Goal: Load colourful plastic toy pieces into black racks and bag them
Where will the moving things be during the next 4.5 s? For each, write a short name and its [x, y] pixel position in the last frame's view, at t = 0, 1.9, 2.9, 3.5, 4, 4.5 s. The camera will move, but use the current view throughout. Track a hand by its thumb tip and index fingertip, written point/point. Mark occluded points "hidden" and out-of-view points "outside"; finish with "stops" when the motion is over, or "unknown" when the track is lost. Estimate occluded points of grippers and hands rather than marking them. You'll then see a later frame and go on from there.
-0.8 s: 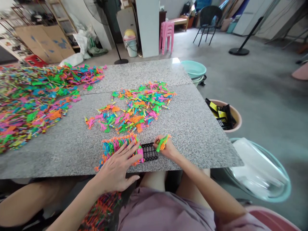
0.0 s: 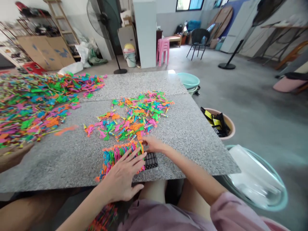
green and pink toy piece: hidden [164, 153] [143, 159] hidden hidden hidden
orange, pink and blue toy piece: hidden hidden [159, 132] [161, 129] [172, 137] [157, 147]
right hand: [145, 146]/[140, 142] [153, 165]/[156, 162] [154, 158]/[149, 153] [167, 140]/[166, 138] [174, 149]/[178, 149] [149, 151]/[150, 150]

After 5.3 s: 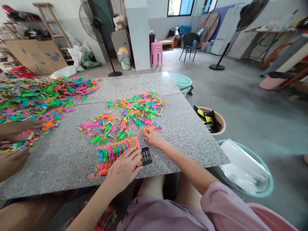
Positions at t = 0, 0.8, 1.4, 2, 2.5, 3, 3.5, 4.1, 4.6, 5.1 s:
orange toy piece: [146, 131] [155, 150] [149, 155] hidden hidden hidden hidden hidden hidden hidden
blue and pink toy piece: hidden [157, 130] [157, 130] [156, 128] [158, 135] [161, 136] [142, 145] hidden hidden hidden
pink toy piece: hidden [150, 124] [150, 124] [150, 124] [150, 124] [150, 124] [150, 124] [148, 124] [151, 141] [157, 149]
left hand: [140, 165]/[143, 158] [140, 167]/[142, 159] [140, 167]/[142, 157] [143, 161]/[143, 153] [142, 164]/[143, 155] [142, 165]/[143, 155] [142, 163]/[143, 155] [141, 163]/[143, 154] [141, 164]/[146, 155] [142, 166]/[145, 152]
right hand: [146, 139]/[145, 136] [151, 158]/[152, 154] [146, 163]/[146, 161] [150, 137]/[145, 131] [162, 142]/[161, 137] [156, 146]/[155, 146] [142, 150]/[140, 148] [150, 134]/[147, 131] [150, 133]/[150, 135] [150, 163]/[147, 162]

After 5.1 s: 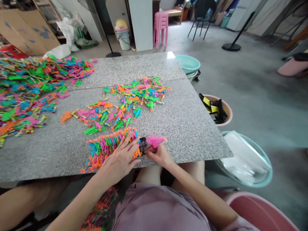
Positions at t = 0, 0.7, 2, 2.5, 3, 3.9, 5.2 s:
pink toy piece: [155, 141] hidden [140, 147] hidden hidden hidden hidden
green toy piece: [150, 105] [150, 105] [156, 128] [139, 136] hidden hidden hidden
green toy piece: hidden hidden hidden [154, 98] [151, 98] [141, 144] hidden
pink toy piece: hidden hidden [148, 106] [148, 106] [148, 106] [148, 106] [149, 115]
left hand: [139, 157]/[142, 143] [140, 158]/[142, 142] [139, 155]/[141, 143] [139, 155]/[142, 144] [140, 157]/[143, 145] [139, 154]/[142, 139] [135, 163]/[144, 148]
right hand: [148, 153]/[145, 152] [144, 153]/[142, 151] [147, 135]/[146, 131] [139, 139]/[136, 138] [159, 106]/[155, 99] [146, 149]/[144, 147] [152, 116]/[149, 117]

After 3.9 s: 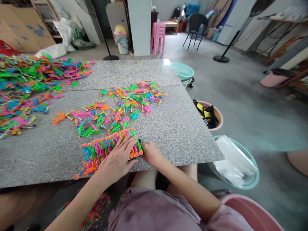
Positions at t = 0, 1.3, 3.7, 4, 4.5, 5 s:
black rack loaded with colourful toys: [111, 153] [111, 153] [148, 148] stops
pink toy piece: [147, 110] [146, 118] hidden hidden hidden hidden
clear plastic bag: hidden hidden [221, 164] [220, 164] [220, 166] [194, 186]
left hand: [136, 157]/[140, 141] [131, 166]/[142, 150] [121, 137]/[128, 136] [117, 138]/[125, 138] [121, 139]/[127, 138] [159, 202]/[158, 194]
right hand: [142, 152]/[141, 150] [149, 119]/[146, 120] [226, 173]/[222, 174] [220, 172]/[222, 173] [216, 167]/[219, 173] [195, 178]/[199, 184]

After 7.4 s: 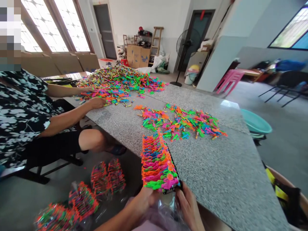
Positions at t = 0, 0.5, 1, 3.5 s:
black rack loaded with colourful toys: hidden hidden [170, 168] [199, 177]
clear plastic bag: hidden hidden [171, 209] [210, 139]

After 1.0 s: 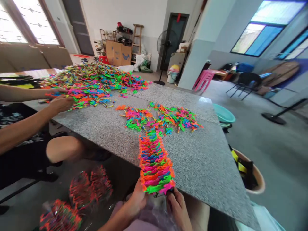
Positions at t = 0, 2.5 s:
black rack loaded with colourful toys: [155, 164] [182, 167]
clear plastic bag: [158, 203] [189, 132]
left hand: [154, 174]/[159, 174] [174, 137]/[174, 141]

